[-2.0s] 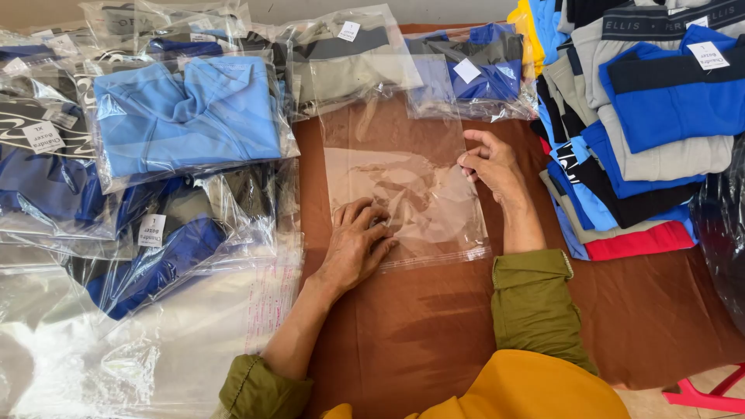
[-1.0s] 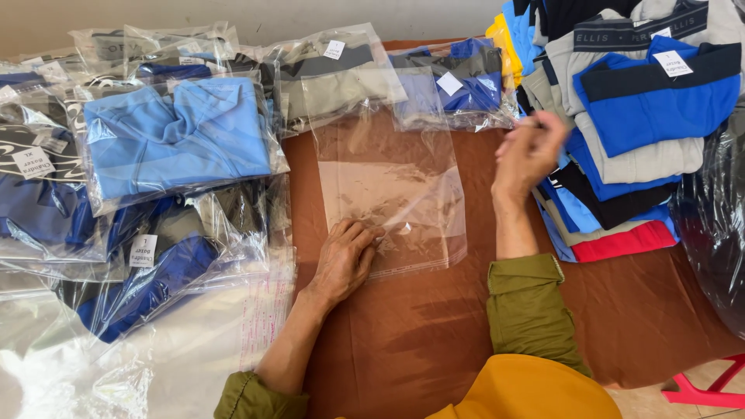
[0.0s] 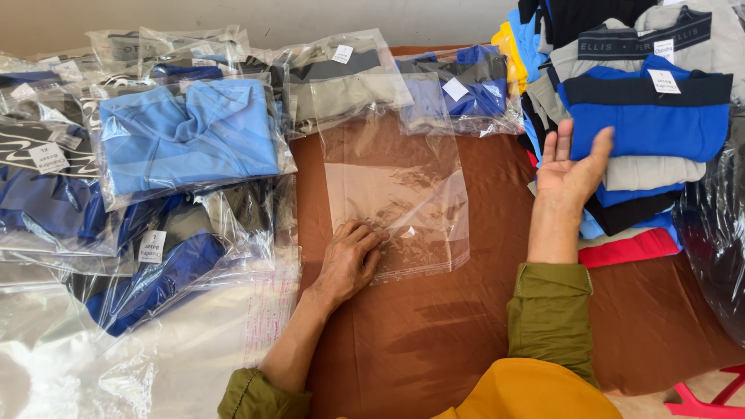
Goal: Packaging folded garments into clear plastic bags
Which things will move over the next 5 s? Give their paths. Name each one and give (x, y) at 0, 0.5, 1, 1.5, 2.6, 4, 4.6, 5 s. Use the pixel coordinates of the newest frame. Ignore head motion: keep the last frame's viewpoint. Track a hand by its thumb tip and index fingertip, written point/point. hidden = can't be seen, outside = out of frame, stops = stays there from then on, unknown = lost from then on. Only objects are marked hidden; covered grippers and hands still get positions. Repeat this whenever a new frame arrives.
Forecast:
clear plastic bag: (393, 180) (389, 183) (381, 186) (381, 190) (381, 220) stops
blue boxer briefs with black waistband: (646, 113) (438, 170) (404, 181) (405, 188) (429, 215) (425, 214) (435, 221) (434, 221)
left hand: (375, 247)/(387, 235) (376, 250)/(387, 241) (375, 249)/(383, 244) (382, 256)/(387, 257) (387, 237)/(376, 227) (386, 239)/(374, 223) (392, 256)/(390, 245) (391, 238)/(387, 233)
right hand: (611, 128)/(601, 127) (414, 159)/(419, 157) (397, 228)/(397, 240) (440, 185)/(465, 193) (464, 190)/(452, 166) (450, 190)/(448, 168) (467, 193)/(460, 168) (462, 195)/(452, 172)

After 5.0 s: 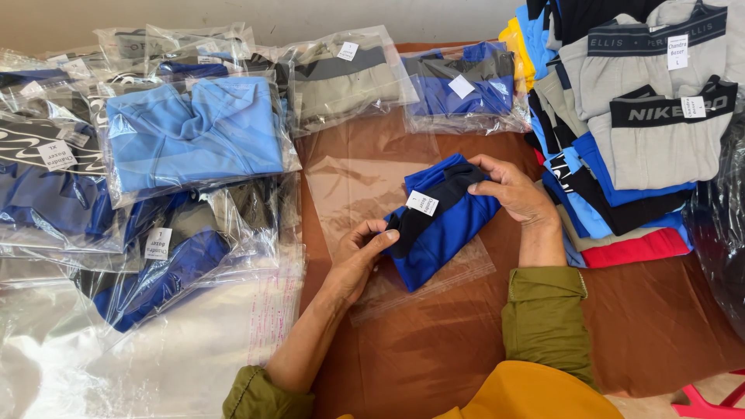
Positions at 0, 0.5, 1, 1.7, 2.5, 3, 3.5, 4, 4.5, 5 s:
clear plastic bag: (384, 214) (384, 214) (384, 214) (384, 214) (384, 214) (386, 218) (384, 209) (380, 198) (376, 192) (378, 175)
blue boxer briefs with black waistband: (439, 219) (431, 227) (427, 219) (394, 209) (404, 228) (433, 204) (444, 201) (452, 226) (422, 243) (405, 234)
left hand: (396, 236)/(392, 231) (397, 243)/(366, 210) (392, 240)/(376, 235) (377, 220)/(374, 214) (375, 229)/(368, 200) (386, 253)/(373, 245) (393, 259)/(389, 259) (374, 230)/(381, 223) (374, 233)/(381, 211) (397, 232)/(406, 218)
right hand: (467, 193)/(458, 170) (456, 190)/(453, 174) (451, 189)/(446, 171) (402, 229)/(402, 194) (410, 231)/(398, 197) (447, 191)/(450, 193) (469, 197)/(476, 197) (468, 219)/(489, 223) (438, 258)/(450, 256) (412, 258)/(413, 248)

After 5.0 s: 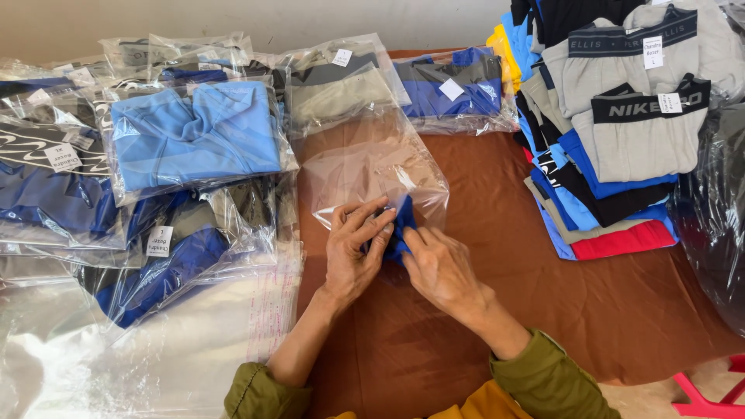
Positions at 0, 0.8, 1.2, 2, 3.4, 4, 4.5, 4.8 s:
clear plastic bag: (368, 166) (359, 155) (367, 156) stops
blue boxer briefs with black waistband: (398, 229) (371, 210) (378, 177) (383, 171) (382, 171) (378, 173) stops
left hand: (389, 225)/(397, 211) (353, 214)/(346, 184) (376, 225)/(375, 193) (368, 246)/(368, 190) (376, 227)/(358, 190) (374, 226)/(361, 191) (375, 225)/(356, 190) (368, 224)/(347, 190)
right hand: (405, 252)/(406, 243) (373, 223)/(374, 213) (392, 200)/(396, 167) (384, 206)/(412, 149) (393, 210)/(394, 198) (375, 220)/(361, 207) (369, 230)/(351, 209) (365, 219)/(368, 174)

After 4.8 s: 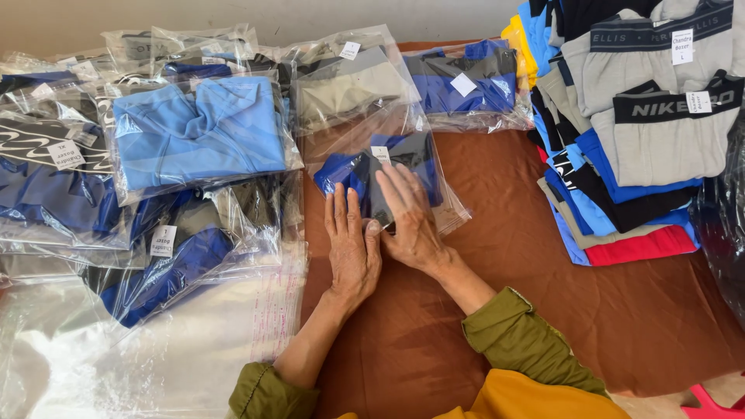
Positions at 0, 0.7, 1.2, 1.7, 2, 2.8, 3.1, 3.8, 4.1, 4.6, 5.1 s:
clear plastic bag: (376, 156) (372, 161) (374, 165) (375, 168) (377, 170) (383, 172) (405, 196) (412, 212) (409, 210) (410, 215) (404, 215)
blue boxer briefs with black waistband: (380, 175) (374, 174) (377, 177) (373, 167) (373, 169) (376, 177) (404, 200) (408, 228) (404, 229) (408, 225) (402, 228)
left hand: (374, 225)/(353, 190) (369, 224)/(354, 191) (383, 233)/(380, 201) (390, 238)/(386, 199) (379, 247)/(378, 200) (349, 239)/(358, 194) (374, 256)/(378, 246) (360, 219)/(359, 222) (364, 256)/(338, 189) (350, 250)/(339, 249) (335, 210)/(330, 205)
right hand: (371, 220)/(374, 174) (356, 231)/(336, 197) (367, 243)/(347, 219) (362, 212)/(337, 189) (379, 222)/(366, 192) (443, 185)/(443, 186) (465, 187)/(476, 203) (479, 171)/(472, 180) (470, 154)/(467, 158) (470, 177)/(472, 184) (465, 181)/(468, 194)

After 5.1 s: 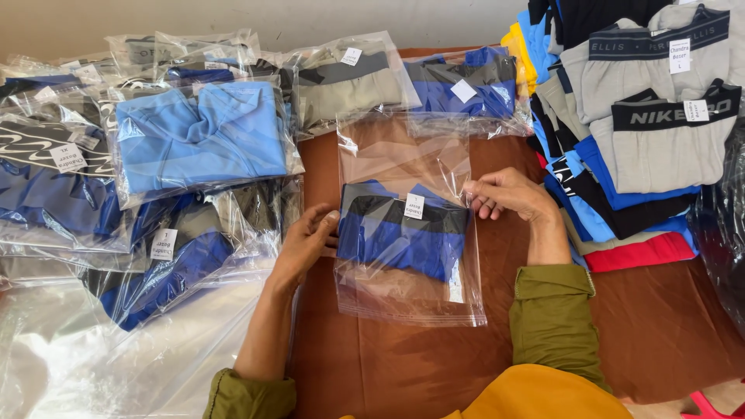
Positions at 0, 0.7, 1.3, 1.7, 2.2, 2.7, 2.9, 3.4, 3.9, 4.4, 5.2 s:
clear plastic bag: (405, 219) (394, 215) (387, 197) (390, 196) (390, 197) (392, 198) (394, 192) (400, 198) (395, 204) (397, 223) (390, 221)
blue boxer briefs with black waistband: (403, 232) (392, 223) (384, 198) (385, 199) (387, 194) (385, 195) (388, 182) (388, 177) (395, 202) (395, 218) (391, 199)
left hand: (336, 214)/(331, 209) (349, 231)/(321, 194) (343, 230)/(308, 204) (340, 227)/(320, 214) (328, 214)/(331, 211) (341, 240)/(338, 223) (345, 227)/(333, 195) (339, 213)/(322, 175) (338, 239)/(335, 197) (352, 239)/(337, 259) (340, 235)/(329, 212)
right hand: (466, 186)/(469, 199) (456, 212)/(450, 199) (453, 196)/(453, 195) (456, 205)/(457, 209) (453, 189)/(451, 193) (446, 201)/(446, 203) (451, 178)/(448, 179) (470, 163)/(466, 167) (477, 213)/(473, 218) (454, 190)/(454, 196) (463, 172)/(457, 176)

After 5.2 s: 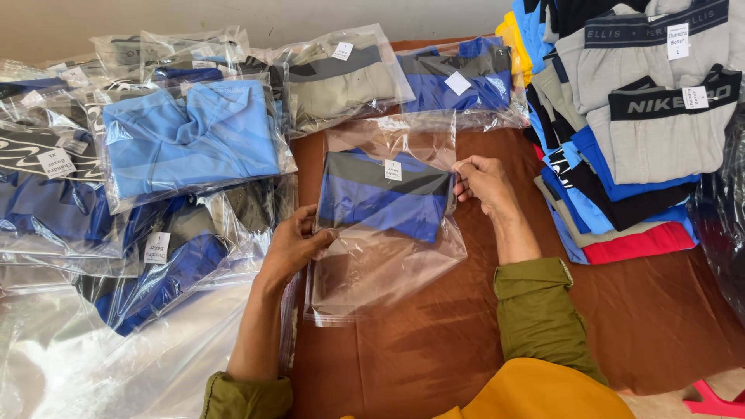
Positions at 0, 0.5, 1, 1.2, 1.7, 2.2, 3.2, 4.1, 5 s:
clear plastic bag: (385, 216) (385, 211) (393, 219) (393, 222) (398, 210) (397, 200) (376, 185) (385, 209) (384, 186)
blue boxer briefs with black waistband: (385, 194) (384, 191) (385, 186) (387, 189) (386, 168) (383, 164) (371, 167) (381, 194) (382, 177)
left hand: (334, 232)/(323, 210) (334, 225)/(325, 211) (331, 226)/(330, 219) (330, 222)/(332, 224) (319, 201)/(321, 192) (323, 205)/(324, 192) (304, 197)/(304, 193) (333, 225)/(324, 260) (308, 211)/(296, 172)
right hand: (457, 166)/(452, 170) (454, 164)/(449, 172) (460, 192)/(461, 202) (453, 210)/(455, 215) (467, 161)/(461, 159) (462, 146)/(456, 144) (450, 153)/(459, 151) (467, 202)/(468, 207) (486, 152)/(484, 149)

